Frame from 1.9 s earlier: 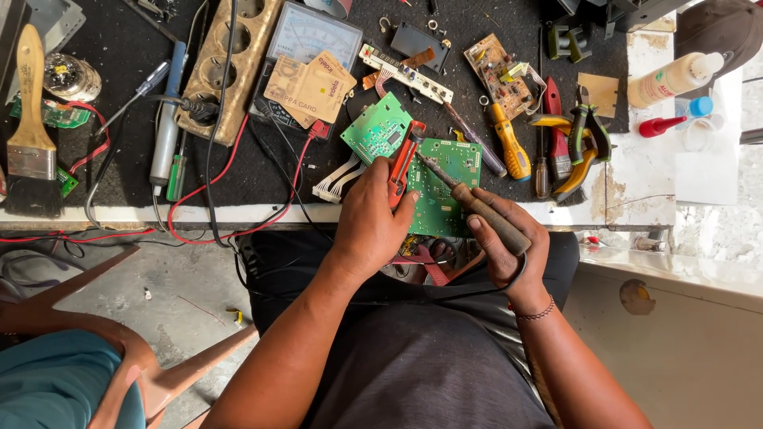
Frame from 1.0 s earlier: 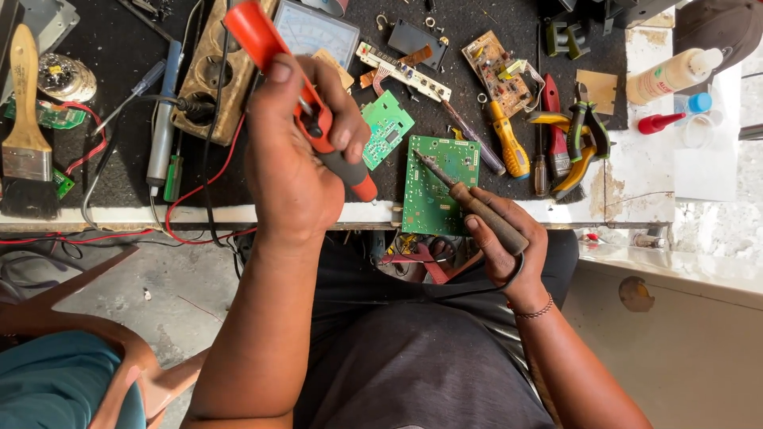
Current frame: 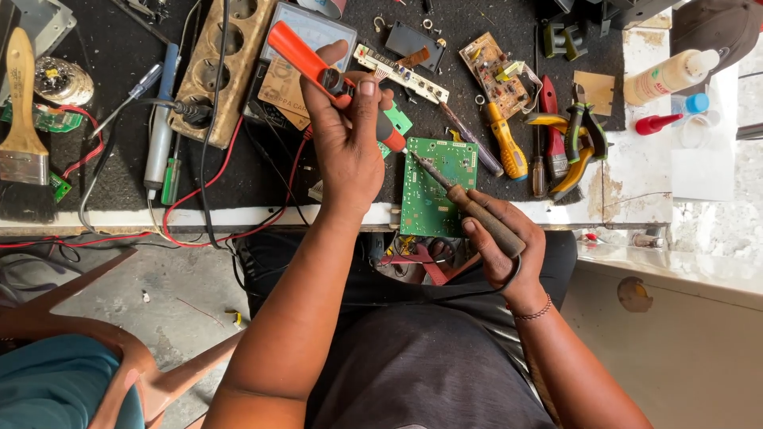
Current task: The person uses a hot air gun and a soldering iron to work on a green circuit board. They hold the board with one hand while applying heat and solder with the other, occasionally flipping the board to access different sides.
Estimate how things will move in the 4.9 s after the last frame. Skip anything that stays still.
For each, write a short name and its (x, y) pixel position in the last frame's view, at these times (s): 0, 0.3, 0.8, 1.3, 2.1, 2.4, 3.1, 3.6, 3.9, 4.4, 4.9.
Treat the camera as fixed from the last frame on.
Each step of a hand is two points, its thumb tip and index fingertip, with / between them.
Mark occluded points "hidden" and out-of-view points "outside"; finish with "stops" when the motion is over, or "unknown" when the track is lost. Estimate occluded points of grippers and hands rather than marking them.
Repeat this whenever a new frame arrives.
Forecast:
soldering iron with wooden handle: (470, 205) (469, 206) (468, 207) (490, 203) (474, 204) (473, 203) (472, 204) (468, 206) stops
red desoldering pump: (339, 91) (352, 91) (378, 95) (316, 104) (396, 174) stops
left hand: (365, 86)/(343, 52) (376, 86)/(362, 56) (405, 103)/(400, 72) (346, 94)/(333, 70) (415, 195)/(396, 159) (417, 194)/(397, 160) (417, 192)/(399, 158) (417, 192)/(399, 160) (417, 191)/(399, 158) (417, 193)/(399, 159) (421, 185)/(397, 158)
right hand: (469, 223)/(470, 196) (469, 222)/(470, 197) (467, 225)/(469, 199) (496, 221)/(499, 190) (478, 219)/(484, 193) (476, 217)/(481, 191) (475, 218)/(480, 191) (464, 223)/(470, 195) (460, 226)/(467, 196) stops

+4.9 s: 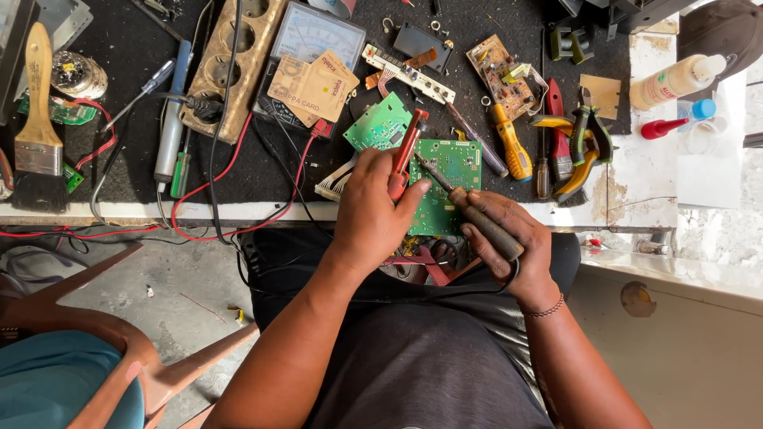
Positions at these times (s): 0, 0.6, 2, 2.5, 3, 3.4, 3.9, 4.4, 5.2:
large green circuit board: (444, 188) (444, 188) (443, 188) (444, 188) (444, 188) (446, 188) (448, 189) (460, 189) (471, 187)
soldering iron with wooden handle: (470, 207) (470, 207) (470, 206) (469, 206) (469, 207) (490, 207) (481, 190) (516, 182) (504, 163)
red desoldering pump: (401, 170) (303, 141) (357, 91) (365, 94) (363, 98) (321, 93) (399, 172) (404, 171) (405, 186)
left hand: (426, 183)/(403, 156) (268, 109)/(345, 165) (381, 89)/(379, 78) (389, 92)/(387, 81) (387, 99)/(387, 90) (363, 90)/(353, 85) (420, 179)/(403, 157) (434, 178)/(428, 160) (448, 186)/(436, 166)
right hand: (460, 227)/(471, 197) (468, 228)/(471, 198) (469, 228)/(471, 200) (469, 229)/(472, 199) (469, 228)/(470, 200) (487, 225)/(494, 194) (451, 219)/(477, 188) (482, 210)/(518, 182) (442, 236)/(518, 167)

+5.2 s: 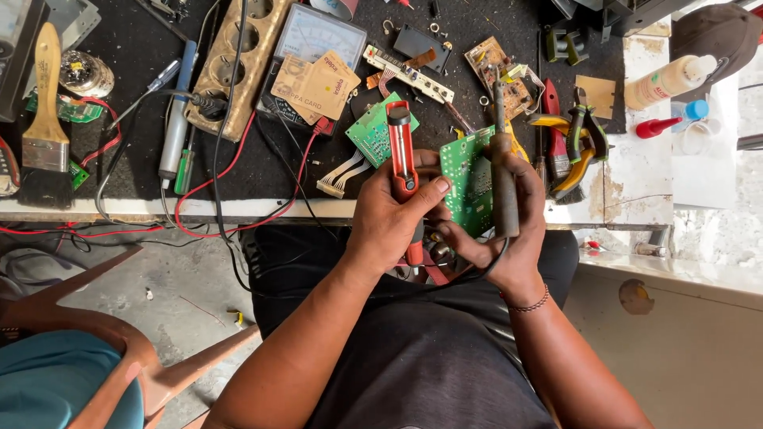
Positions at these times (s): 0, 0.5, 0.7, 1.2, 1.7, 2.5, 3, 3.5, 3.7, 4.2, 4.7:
large green circuit board: (470, 182) (474, 185) (472, 188) (468, 189) (467, 184) (446, 197) stops
soldering iron with wooden handle: (502, 158) (504, 159) (501, 162) (503, 161) (499, 154) (510, 192) (496, 211) (488, 210) stops
left hand: (448, 180)/(435, 162) (458, 179)/(439, 165) (450, 177)/(431, 161) (439, 176)/(422, 159) (432, 181)/(417, 167) (420, 183)/(415, 175) (417, 181)/(412, 174) stops
right hand: (442, 231)/(516, 162) (461, 240)/(521, 162) (455, 243)/(515, 164) (445, 240)/(515, 164) (440, 218)/(509, 155) (516, 217)/(520, 180) (509, 222)/(505, 200) (501, 222)/(500, 202) (497, 220)/(498, 201) stops

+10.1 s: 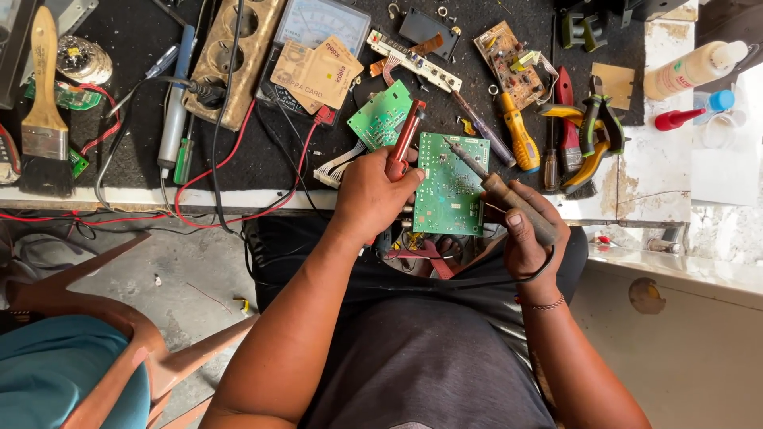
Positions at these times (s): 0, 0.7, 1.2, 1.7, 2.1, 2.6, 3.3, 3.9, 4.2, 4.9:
soldering iron with wooden handle: (504, 193) (492, 202) stops
right hand: (513, 211)/(516, 182) (504, 217)/(509, 193) (501, 216)/(505, 196) (506, 206)/(508, 184) stops

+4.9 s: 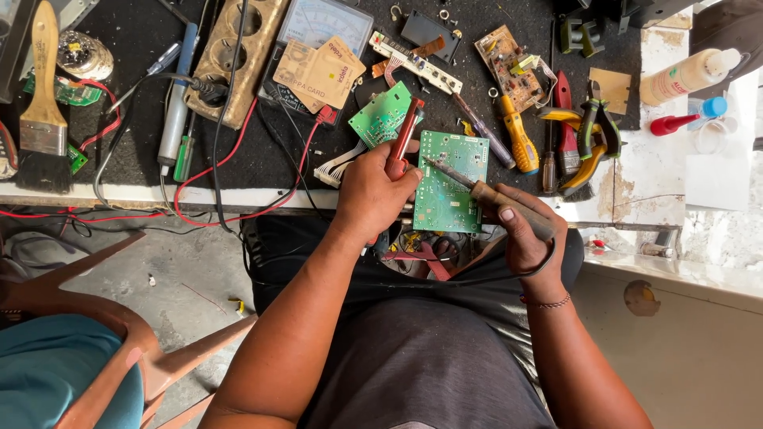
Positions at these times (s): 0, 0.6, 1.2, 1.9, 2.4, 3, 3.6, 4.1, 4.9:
large green circuit board: (451, 181) (450, 181) (452, 182) (451, 182) (451, 181) (450, 182) (456, 179) (481, 232) (492, 249)
soldering iron with wooden handle: (491, 198) (493, 197) (492, 197) (494, 197) (491, 197) (490, 200) (542, 178) (567, 177) (605, 189)
red desoldering pump: (396, 163) (395, 164) (396, 163) (396, 163) (395, 164) (396, 163) (390, 167) (423, 239) (431, 320)
left hand: (415, 172)/(417, 151) (416, 171)/(417, 150) (415, 171)/(416, 150) (415, 172)/(416, 150) (415, 172)/(417, 149) (415, 173)/(417, 150) (417, 174)/(415, 147) (434, 239)/(449, 211) (447, 278)/(451, 285)
right hand: (505, 209)/(507, 188) (506, 208)/(507, 187) (506, 208)/(509, 187) (506, 207)/(506, 185) (505, 208)/(507, 187) (502, 211)/(506, 189) (544, 212)/(560, 180) (521, 221)/(588, 184) (545, 267)/(614, 219)

